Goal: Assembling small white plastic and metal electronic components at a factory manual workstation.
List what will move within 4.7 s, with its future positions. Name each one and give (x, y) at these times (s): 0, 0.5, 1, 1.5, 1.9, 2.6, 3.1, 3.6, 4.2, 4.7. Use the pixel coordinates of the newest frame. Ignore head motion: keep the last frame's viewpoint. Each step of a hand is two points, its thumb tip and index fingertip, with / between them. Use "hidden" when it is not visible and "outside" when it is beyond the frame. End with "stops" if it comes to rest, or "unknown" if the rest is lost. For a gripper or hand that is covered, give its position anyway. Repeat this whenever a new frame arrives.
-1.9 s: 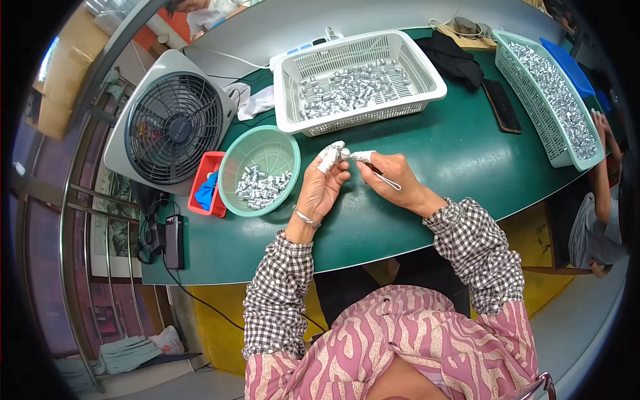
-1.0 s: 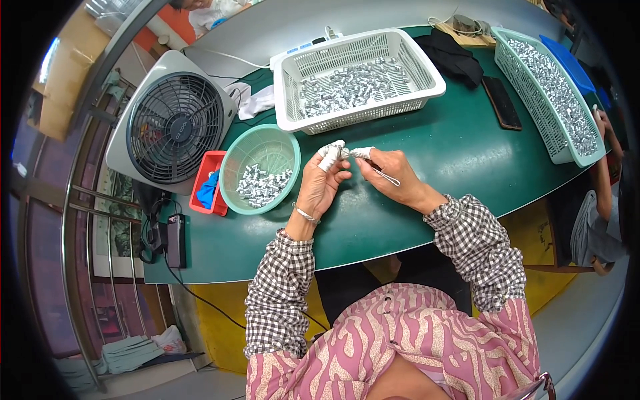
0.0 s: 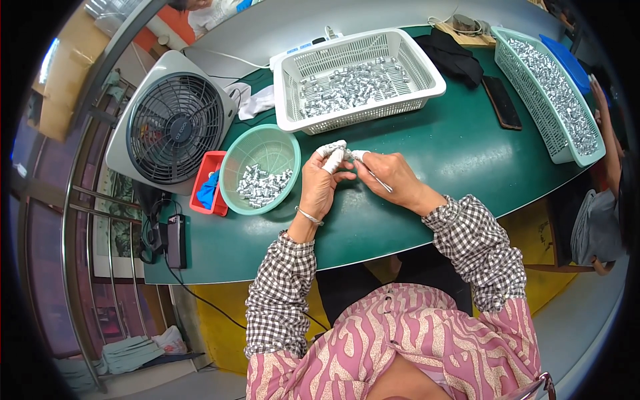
left hand: (337, 153)/(343, 146) (335, 151)/(353, 154) (344, 152)/(359, 158) (339, 150)/(356, 153) (340, 150)/(358, 153) (339, 150)/(356, 153) (339, 148)/(355, 151) (325, 147)/(338, 146) (330, 152)/(342, 152) (337, 152)/(345, 152)

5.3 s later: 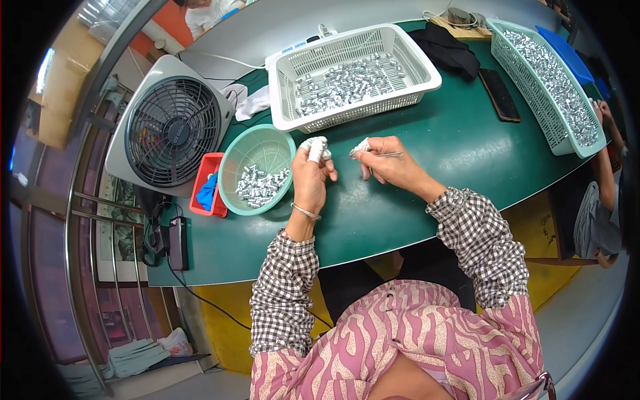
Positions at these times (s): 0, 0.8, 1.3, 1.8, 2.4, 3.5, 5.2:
thin metal deburring tool: (376, 154) (383, 139) (381, 142) (383, 144) (377, 162) (370, 166) (361, 165)
small silver metal part: hidden hidden hidden (305, 144) (343, 146) (347, 151) (349, 154)
left hand: (323, 145)/(329, 144) (315, 106)/(309, 98) (286, 168)/(283, 164) (298, 143)/(302, 138) (332, 148)/(335, 139) (336, 146)/(344, 142) (341, 147)/(356, 149)
right hand: (357, 155)/(354, 163) (368, 135)/(366, 141) (367, 139)/(365, 144) (369, 139)/(365, 143) (362, 153)/(364, 153) (358, 161)/(367, 164) (354, 165)/(364, 166)

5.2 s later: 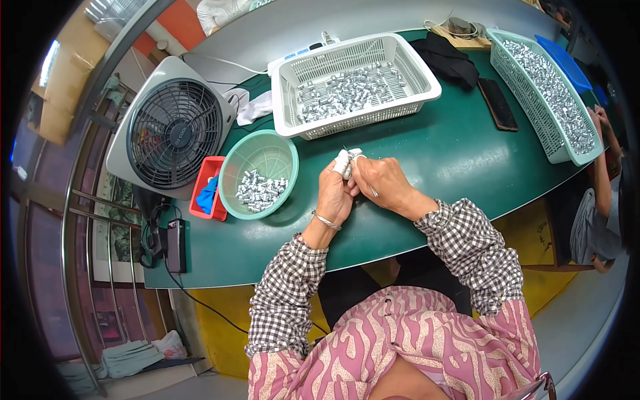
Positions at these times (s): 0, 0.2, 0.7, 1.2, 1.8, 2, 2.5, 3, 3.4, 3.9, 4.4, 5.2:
thin metal deburring tool: (361, 172) (363, 178) (364, 178) (366, 178) (366, 175) (366, 175) (374, 168) (374, 166) (385, 152) (384, 147) (386, 150) (382, 154)
small silver metal part: (350, 161) (348, 160) (345, 158) (338, 158) (337, 161) (339, 160) (343, 160) (343, 159) (336, 160) hidden hidden hidden
left hand: (342, 154)/(357, 156) (339, 153)/(354, 153) (340, 152)/(354, 153) (325, 149)/(338, 145) (326, 152)/(337, 151) (327, 152)/(338, 151) (335, 152)/(344, 152) (336, 153)/(345, 152) (332, 153)/(338, 154) (346, 142)/(338, 138) (285, 142)/(281, 135) (282, 152)/(279, 147)
right hand: (354, 171)/(364, 173) (352, 174)/(362, 177) (354, 173)/(365, 175) (355, 174)/(364, 174) (355, 173)/(362, 173) (355, 173)/(363, 173) (358, 163)/(358, 164) (358, 159)/(356, 167) (366, 148)/(362, 159) (371, 144)/(368, 153) (372, 146)/(368, 151) (369, 149)/(363, 148)

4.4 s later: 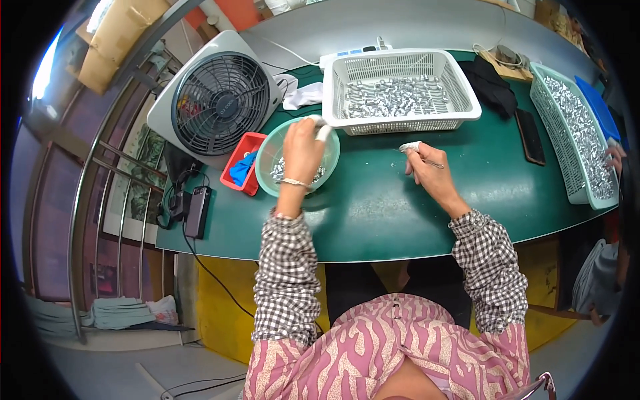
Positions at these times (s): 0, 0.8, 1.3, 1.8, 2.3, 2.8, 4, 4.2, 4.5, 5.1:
thin metal deburring tool: (421, 159) (416, 162) (415, 176) (412, 177) (410, 176) (404, 181) (392, 182) (394, 176) stops
small silver metal part: hidden (310, 140) (377, 152) (382, 155) (385, 158) stops
left hand: (327, 134)/(324, 127) (323, 143)/(321, 137) (369, 149)/(375, 142) (375, 154)/(380, 146) (378, 157)/(383, 149) (374, 153)/(388, 158) (375, 154)/(389, 159) (382, 155)/(395, 162) stops
right hand: (408, 153)/(403, 157) (406, 155)/(400, 153) (403, 162)/(397, 156) (401, 167)/(397, 165) (399, 166)/(398, 165) (393, 174)/(399, 177) stops

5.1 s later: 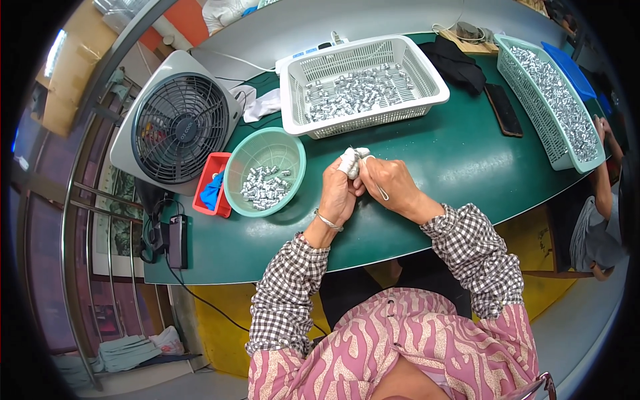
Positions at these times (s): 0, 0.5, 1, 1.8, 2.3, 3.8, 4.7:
thin metal deburring tool: (372, 177) (372, 173) (378, 174) (375, 177) (380, 169) (394, 150) (388, 153)
left hand: (350, 153)/(366, 157) (351, 155)/(365, 156) (335, 151)/(348, 147) (337, 153)/(349, 155) (344, 156)/(352, 157) (291, 133)/(285, 129) (285, 155)/(278, 151)
right hand: (361, 169)/(370, 173) (363, 170)/(373, 175) (365, 169)/(376, 174) (364, 171)/(373, 177) (363, 165)/(367, 171) (381, 146)/(377, 152) (376, 148)/(374, 153)

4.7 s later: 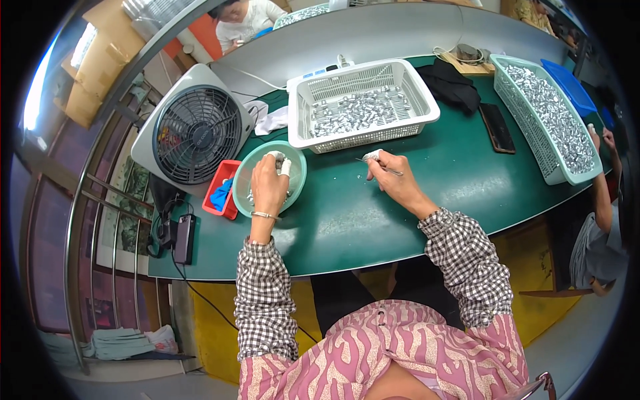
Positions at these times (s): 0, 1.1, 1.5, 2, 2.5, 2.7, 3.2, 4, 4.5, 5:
thin metal deburring tool: (380, 167) (352, 180) (359, 188) (349, 185) (336, 182) (336, 181) (338, 180) (337, 181) (336, 182) hidden
small silver metal part: (279, 163) (337, 174) (354, 188) (348, 188) (336, 183) (336, 183) (337, 182) (336, 183) (335, 184) hidden
black smartphone: (497, 128) (497, 128) (497, 128) (497, 128) (491, 129) (491, 128) (493, 134) (487, 150) stops
left hand: (289, 166)/(282, 162) (330, 165)/(344, 171) (353, 175)/(361, 181) (345, 176)/(352, 181) (329, 174)/(338, 177) stops
right hand: (369, 162)/(368, 167) (343, 186)/(350, 164) (350, 207)/(358, 175) (453, 161)/(460, 145) (480, 134)/(501, 124) (480, 133)/(500, 124) (485, 138)/(502, 130) (487, 155)/(502, 146) (491, 143)/(496, 129) (498, 143)/(497, 138)

